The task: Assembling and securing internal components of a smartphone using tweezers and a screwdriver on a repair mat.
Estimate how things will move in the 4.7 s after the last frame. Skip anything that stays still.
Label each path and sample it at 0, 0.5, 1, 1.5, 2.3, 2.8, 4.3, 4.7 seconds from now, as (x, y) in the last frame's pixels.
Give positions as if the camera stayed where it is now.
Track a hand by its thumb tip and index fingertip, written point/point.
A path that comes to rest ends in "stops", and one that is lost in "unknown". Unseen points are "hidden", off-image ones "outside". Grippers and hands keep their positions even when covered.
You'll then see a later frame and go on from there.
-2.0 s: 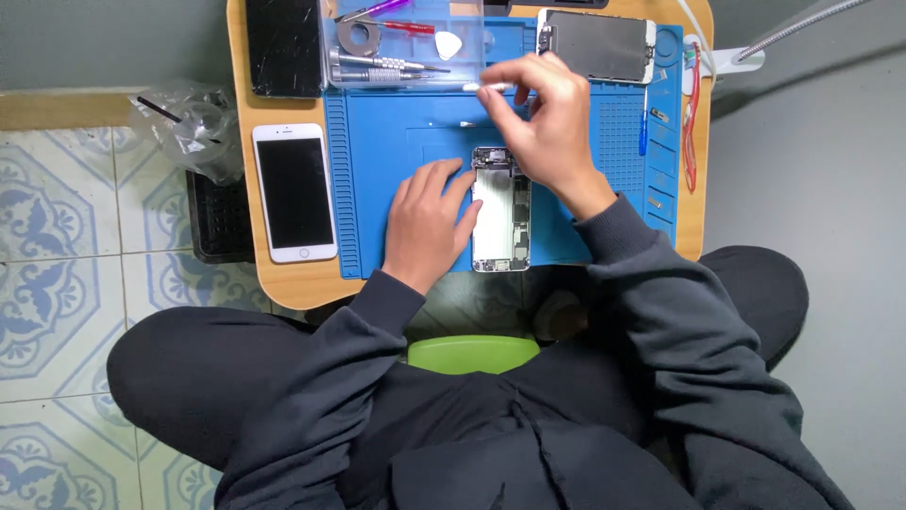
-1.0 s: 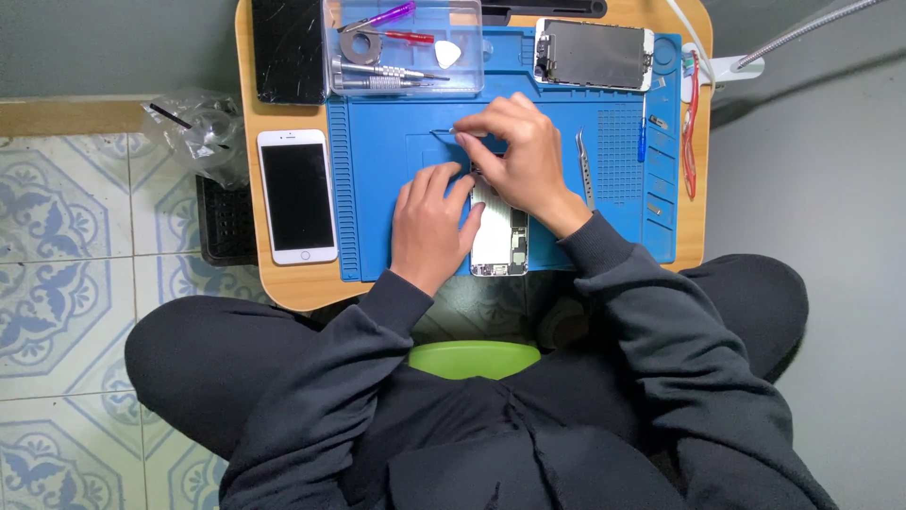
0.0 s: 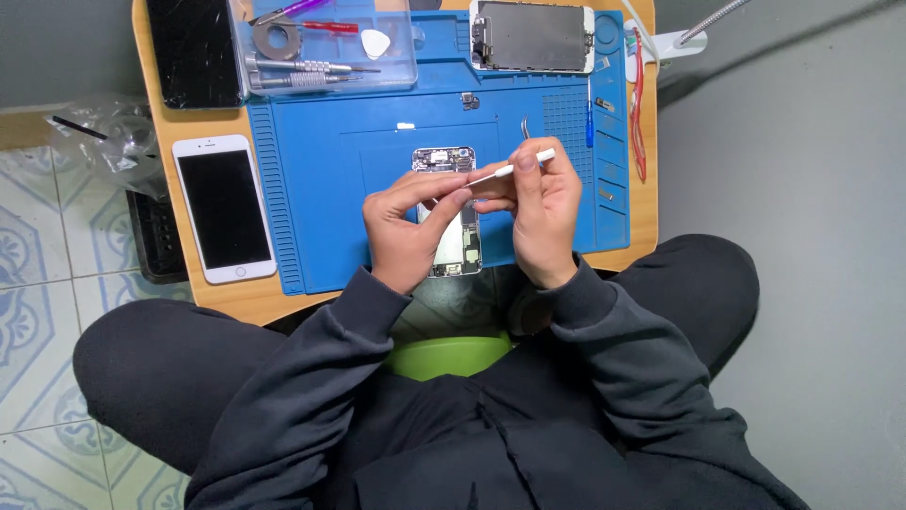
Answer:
white-handled screwdriver: (512, 167) (511, 170) (510, 174) (501, 171) (442, 145) (439, 145) hidden hidden
left hand: (469, 188)/(466, 178) (469, 191)/(462, 187) (468, 195)/(459, 191) (466, 201)/(449, 172) (436, 204)/(423, 176) stops
right hand: (529, 153)/(519, 161) (527, 156)/(516, 164) (521, 163)/(512, 167) (515, 157)/(506, 167) (428, 142)/(434, 149) (423, 143)/(431, 147) (416, 147)/(418, 115) (425, 144)/(417, 127)

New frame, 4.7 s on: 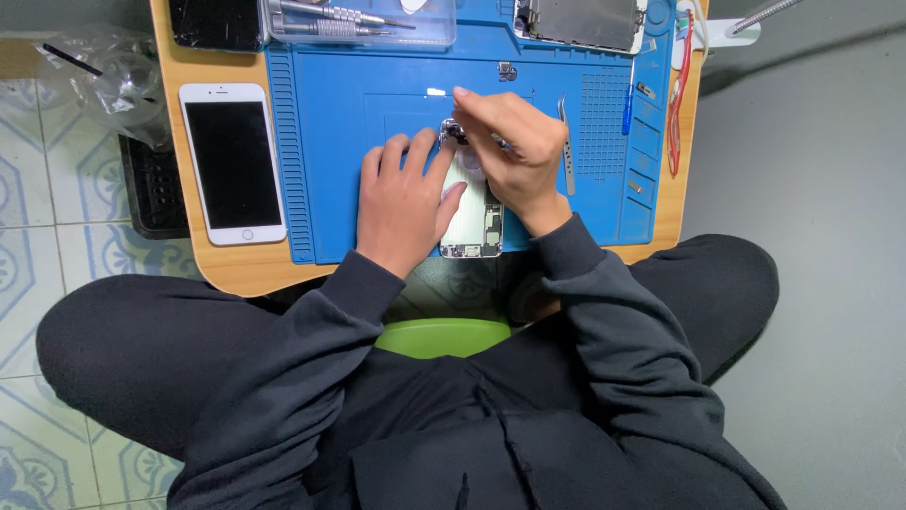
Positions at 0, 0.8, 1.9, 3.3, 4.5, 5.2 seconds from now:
white-handled screwdriver: hidden hidden hidden (531, 103) outside outside
right hand: (461, 114)/(458, 94) (464, 104)/(467, 95) (460, 111)/(460, 105) (531, 92)/(558, 90) outside (526, 134)/(521, 130)

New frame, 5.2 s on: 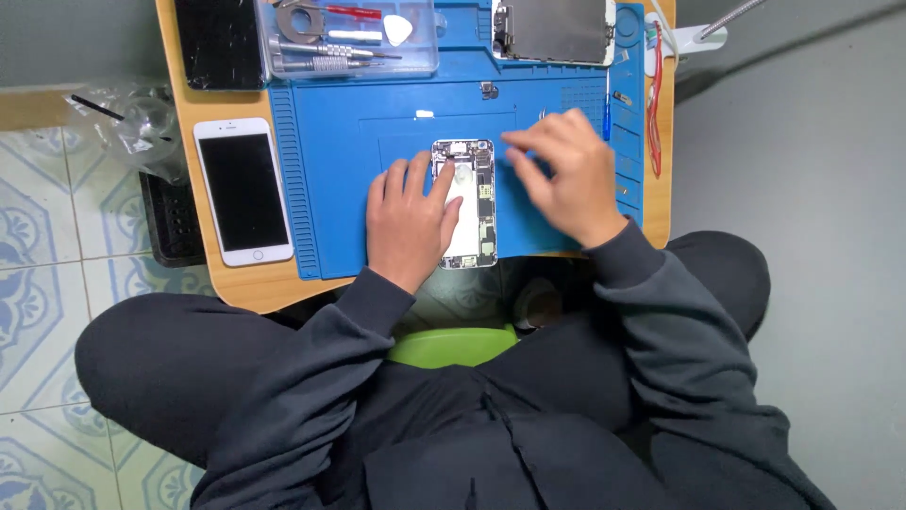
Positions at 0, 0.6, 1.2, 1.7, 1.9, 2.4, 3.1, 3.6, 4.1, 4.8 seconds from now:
right hand: (508, 151)/(502, 148) (460, 174)/(455, 166) (461, 169)/(457, 166) (458, 165)/(455, 160) (458, 165)/(455, 160) (460, 161)/(455, 163) (456, 146)/(461, 143) stops

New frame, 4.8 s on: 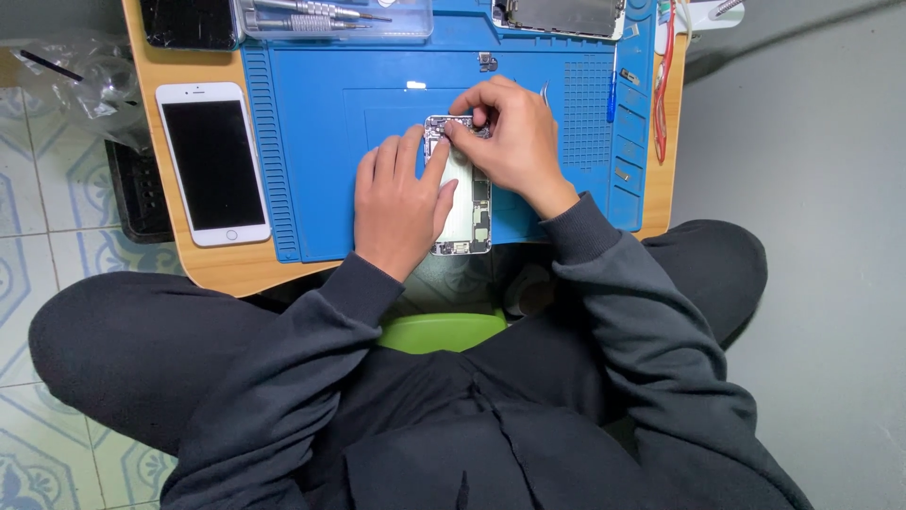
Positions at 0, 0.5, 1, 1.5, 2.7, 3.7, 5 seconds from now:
curved metal tweezers: (549, 106) (549, 106) (549, 106) (549, 106) (554, 123) (587, 104) (464, 104)
right hand: (452, 122)/(455, 118) (454, 120)/(455, 118) (450, 122)/(455, 120) (453, 123)/(457, 119) (536, 123)/(553, 118) (556, 91)/(549, 75) (458, 102)/(455, 93)

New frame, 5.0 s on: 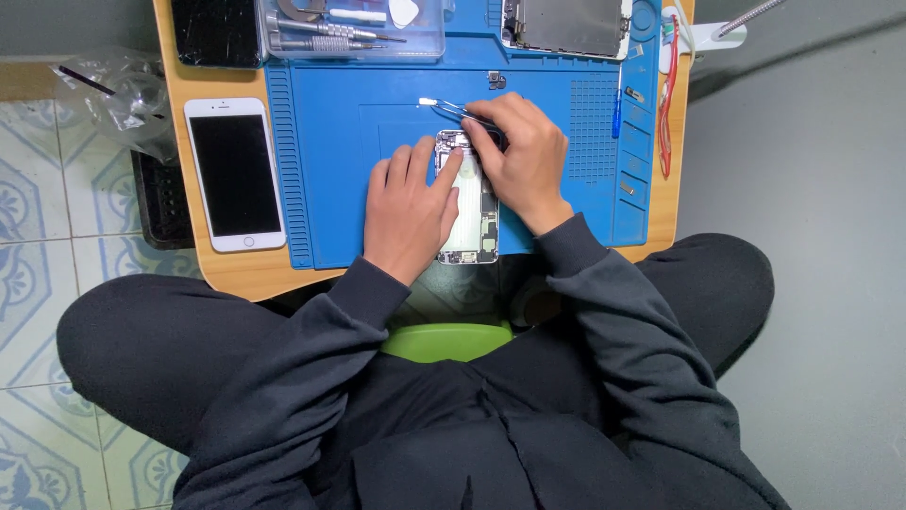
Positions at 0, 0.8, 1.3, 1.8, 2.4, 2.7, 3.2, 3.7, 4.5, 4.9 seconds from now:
curved metal tweezers: (474, 119) (465, 155) (486, 172) (473, 192) (492, 146) (482, 149) stops
small silver metal bracket: (428, 102) (431, 144) (440, 151) (448, 159) (461, 140) (454, 143) stops
left hand: (451, 187)/(457, 155) (420, 136)/(436, 138) (433, 142)/(446, 158) (445, 155)/(458, 167) (435, 153)/(431, 137) (452, 185)/(448, 158) stops
right hand: (468, 117)/(466, 109) (480, 155)/(470, 156) (467, 168)/(469, 144) (462, 170)/(456, 171) (478, 134)/(474, 138) (471, 141)/(466, 143) (468, 147)/(463, 144) stops

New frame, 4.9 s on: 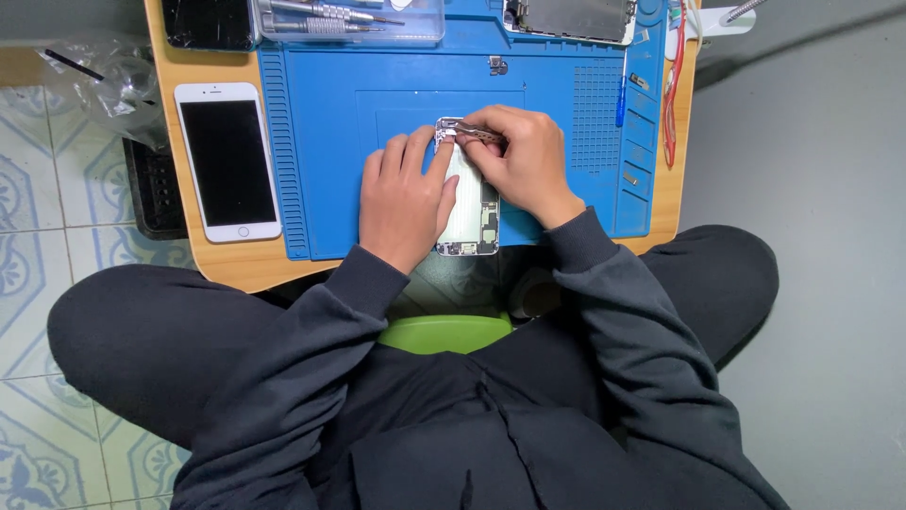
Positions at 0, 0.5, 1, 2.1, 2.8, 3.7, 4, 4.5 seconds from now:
curved metal tweezers: (478, 132) (479, 133) (488, 126) (531, 94) (491, 104) (482, 127) (504, 181) (504, 195)
left hand: (452, 174)/(448, 146) (452, 175)/(448, 147) (452, 175)/(449, 143) (451, 176)/(457, 142) (453, 173)/(455, 143) (429, 136)/(431, 123) (444, 139)/(452, 140) (443, 143)/(450, 146)
right hand: (470, 138)/(459, 129) (473, 137)/(458, 130) (468, 134)/(464, 109) (508, 94)/(502, 77) (471, 102)/(465, 96) (471, 121)/(464, 115) (480, 170)/(470, 162) (473, 180)/(470, 176)

